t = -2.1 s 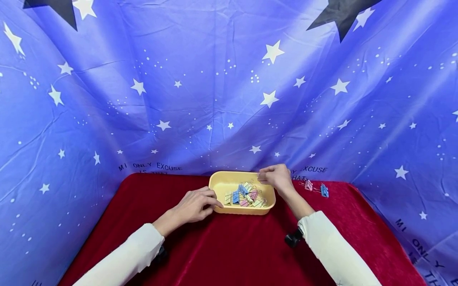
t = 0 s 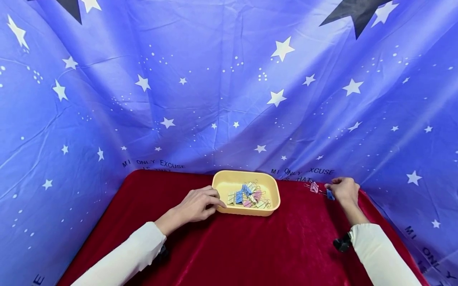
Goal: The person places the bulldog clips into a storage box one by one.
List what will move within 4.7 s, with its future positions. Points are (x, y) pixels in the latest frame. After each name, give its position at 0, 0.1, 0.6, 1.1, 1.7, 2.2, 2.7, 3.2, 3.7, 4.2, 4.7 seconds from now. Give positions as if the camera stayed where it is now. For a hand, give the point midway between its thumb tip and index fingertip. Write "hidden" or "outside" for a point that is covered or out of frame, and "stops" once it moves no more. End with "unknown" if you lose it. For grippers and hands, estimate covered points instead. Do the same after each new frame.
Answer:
blue bulldog clip: (330, 194) (330, 193) (329, 195) (325, 204) (321, 202) (311, 196) (301, 189) (288, 181) (269, 178) (252, 180) (237, 186)
right hand: (337, 184) (336, 184) (332, 186) (332, 192) (337, 194) unknown

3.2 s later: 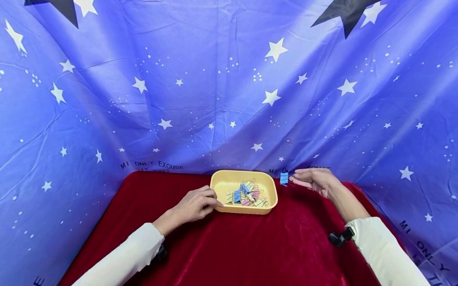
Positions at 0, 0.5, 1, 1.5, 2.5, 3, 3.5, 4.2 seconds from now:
blue bulldog clip: (284, 179) (266, 176) (250, 179) (235, 185) (219, 196) stops
right hand: (302, 175) (284, 173) (267, 174) (248, 178) (236, 186) (253, 183) (278, 177) (310, 176)

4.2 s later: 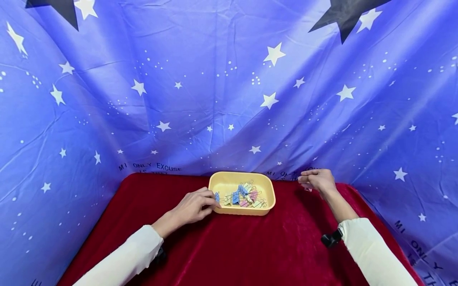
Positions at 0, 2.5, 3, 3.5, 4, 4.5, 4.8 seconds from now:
pink bulldog clip: (308, 187) (312, 197) (299, 187) (286, 178) (273, 173) (258, 172) (250, 173)
right hand: (307, 177) (323, 189) (315, 183) (303, 176) (288, 171) (273, 172) (266, 172)

